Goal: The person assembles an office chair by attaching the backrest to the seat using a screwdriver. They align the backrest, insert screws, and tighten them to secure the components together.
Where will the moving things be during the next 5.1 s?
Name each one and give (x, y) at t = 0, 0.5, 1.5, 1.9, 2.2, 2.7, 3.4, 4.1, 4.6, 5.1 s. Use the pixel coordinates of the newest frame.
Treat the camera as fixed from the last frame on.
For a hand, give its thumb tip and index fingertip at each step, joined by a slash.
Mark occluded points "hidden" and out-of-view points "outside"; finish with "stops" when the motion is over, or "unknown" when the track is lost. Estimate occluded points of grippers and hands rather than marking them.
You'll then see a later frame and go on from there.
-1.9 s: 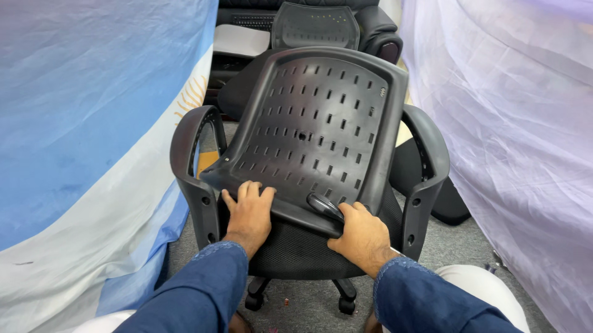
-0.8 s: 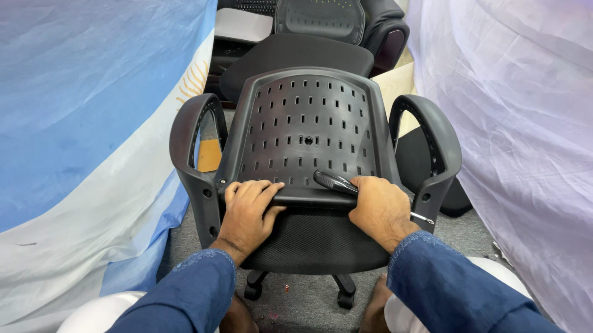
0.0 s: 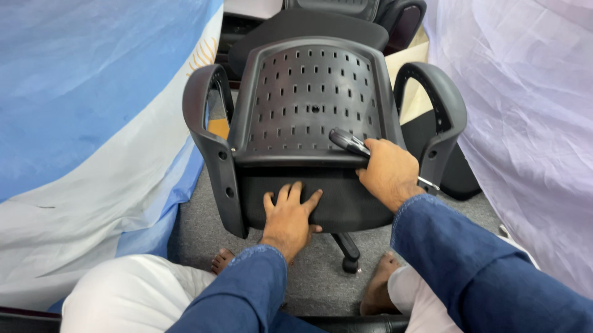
black-handled screwdriver: (367, 153) (345, 203) (262, 197) (293, 193) (296, 192) (296, 194) (299, 186) (286, 252) (294, 256) (306, 258)
black wheeled chair seat with armrests: (317, 187) (318, 182) (322, 174) (321, 173) (323, 171) (323, 172) (332, 162) (348, 158) stops
left hand: (320, 232)/(319, 193) (317, 226)/(315, 188) (260, 215)/(255, 212) (287, 209)/(278, 201) (294, 212)/(281, 204) (300, 219)/(281, 204) (300, 211)/(285, 198) (271, 262)/(264, 263) (289, 277)/(283, 270) (284, 271)/(281, 266)
right hand: (359, 172)/(365, 147) (332, 211)/(333, 193) (329, 190)/(330, 187) (317, 199)/(322, 183) (315, 203)/(321, 185) (317, 213)/(318, 192) (322, 211)/(321, 190) (302, 271)/(303, 266) (294, 248)/(294, 267) (302, 255)/(302, 260)

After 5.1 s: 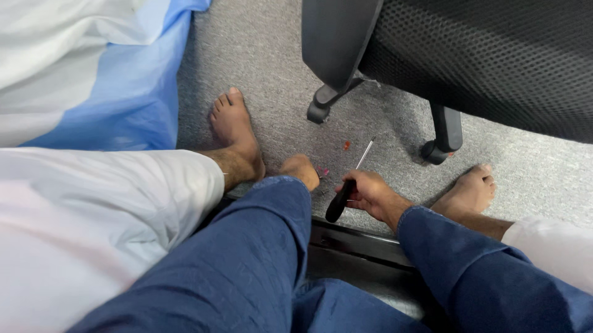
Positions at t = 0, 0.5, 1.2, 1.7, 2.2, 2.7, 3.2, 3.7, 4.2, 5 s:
black-handled screwdriver: (351, 180) (364, 183) (360, 184) (404, 201) (420, 224) outside (587, 312) outside outside outside
black wheeled chair seat with armrests: (473, 51) (473, 51) (473, 51) (473, 51) (473, 51) (473, 51) (473, 51) (473, 51) (473, 51) outside
left hand: (316, 187)/(312, 178) (314, 185)/(311, 168) (304, 170)/(295, 165) (298, 154)/(284, 156) (386, 204)/(372, 214) (487, 299)/(479, 295) outside (568, 310)/(538, 286) outside/(488, 55) outside/(483, 26)
right hand: (348, 175)/(345, 180) (353, 174)/(354, 181) (352, 175)/(353, 182) (386, 181)/(391, 190) (407, 225)/(405, 227) (536, 320)/(518, 313) (540, 320)/(515, 313) outside/(590, 279) outside outside

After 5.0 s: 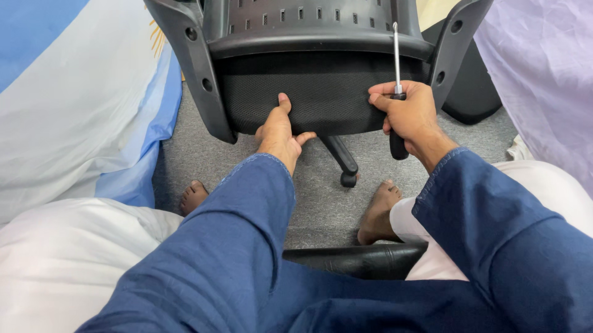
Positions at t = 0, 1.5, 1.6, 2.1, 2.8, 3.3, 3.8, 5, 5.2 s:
black perforated plastic backrest: (310, 17) (310, 17) (310, 17) (310, 17) outside outside outside outside outside
black-handled screwdriver: (398, 93) (380, 104) (380, 104) (375, 123) (370, 130) (392, 107) (405, 100) (432, 103) (433, 103)
black wheeled chair seat with armrests: (320, 83) (304, 89) (304, 89) (300, 113) (300, 160) stops
small metal screw: hidden hidden hidden hidden hidden (358, 101) (372, 90) (398, 88) (397, 88)
left hand: (284, 97)/(286, 117) (273, 108)/(275, 131) (273, 108)/(276, 132) (269, 128)/(271, 151) (331, 86)/(304, 31) (326, 125)/(304, 100) (327, 121)/(311, 115) (341, 109)/(348, 105) (338, 111)/(363, 104)
right hand: (371, 97)/(372, 95) (354, 109)/(353, 107) (354, 109)/(353, 107) (350, 128)/(348, 126) (345, 135)/(343, 132) (361, 104)/(357, 104) (375, 96)/(372, 93) (399, 90)/(406, 86) (401, 88)/(403, 89)

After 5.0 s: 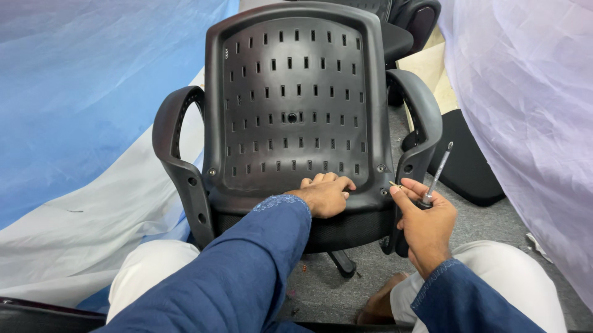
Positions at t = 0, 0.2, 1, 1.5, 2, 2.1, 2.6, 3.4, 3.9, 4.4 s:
black-handled screwdriver: (425, 202) (426, 202) (446, 179) (439, 173) (444, 170) (443, 169) (442, 168) (442, 164) (441, 161) (439, 159)
small metal screw: (394, 185) (393, 185) (414, 160) (410, 159) (410, 158) (411, 158) (407, 159) hidden hidden hidden
left hand: (345, 196)/(354, 189) (344, 196)/(368, 186) (357, 191)/(388, 162) (366, 193)/(400, 153) (370, 190)/(405, 153) (369, 192)/(405, 153) (368, 193)/(401, 154) (367, 192)/(399, 153) (371, 194)/(398, 156) (397, 195)/(391, 167)
right hand: (394, 190)/(402, 182) (396, 188)/(400, 185) (414, 164)/(422, 160) (406, 163)/(412, 159) (414, 162)/(416, 159) (414, 161)/(414, 159) (412, 162)/(412, 160) (407, 157)/(422, 151) (408, 154)/(416, 142) (409, 152)/(427, 141)

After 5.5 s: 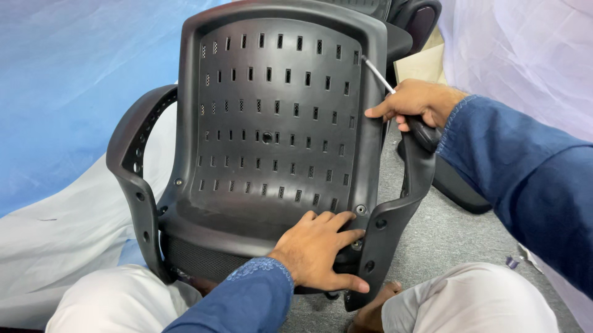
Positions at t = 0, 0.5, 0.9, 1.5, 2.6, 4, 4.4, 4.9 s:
black perforated plastic backrest: (267, 137) (264, 134) (260, 134) (259, 135) (250, 138) (247, 139) (244, 138) (249, 146)
black-handled screwdriver: (397, 96) (406, 100) (401, 134) (402, 144) (426, 155) (421, 175) (421, 168) (421, 185)
left hand: (365, 293)/(355, 232) (362, 270)/(339, 225) (365, 259)/(332, 224) (369, 252)/(359, 225) (358, 244)/(355, 227) stops
right hand: (369, 114)/(384, 116) (374, 136)/(400, 120) (380, 160)/(383, 134) (378, 165)/(386, 138) (389, 163)/(391, 134) (379, 184)/(385, 152) (379, 174)/(397, 141) (380, 189)/(387, 146)

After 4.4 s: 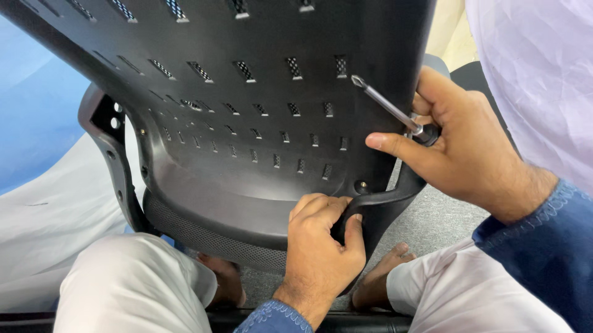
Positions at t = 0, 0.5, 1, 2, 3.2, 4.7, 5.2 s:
black perforated plastic backrest: (222, 106) (228, 116) (230, 106) (234, 114) (204, 82) (196, 82) (205, 84)
black-handled screwdriver: (423, 132) (424, 152) (424, 157) (433, 156) (437, 153) (263, 156) (315, 219)
left hand: (353, 218)/(350, 204) (354, 216)/(350, 202) (352, 214)/(351, 200) (356, 210)/(341, 202) (440, 165)/(402, 152) (282, 151)/(289, 159) (361, 224)/(326, 229)
right hand: (376, 142)/(396, 103) (377, 158)/(385, 109) (375, 160)/(383, 117) (384, 166)/(391, 118) (395, 154)/(406, 128) (383, 168)/(399, 122) (378, 197)/(382, 119)

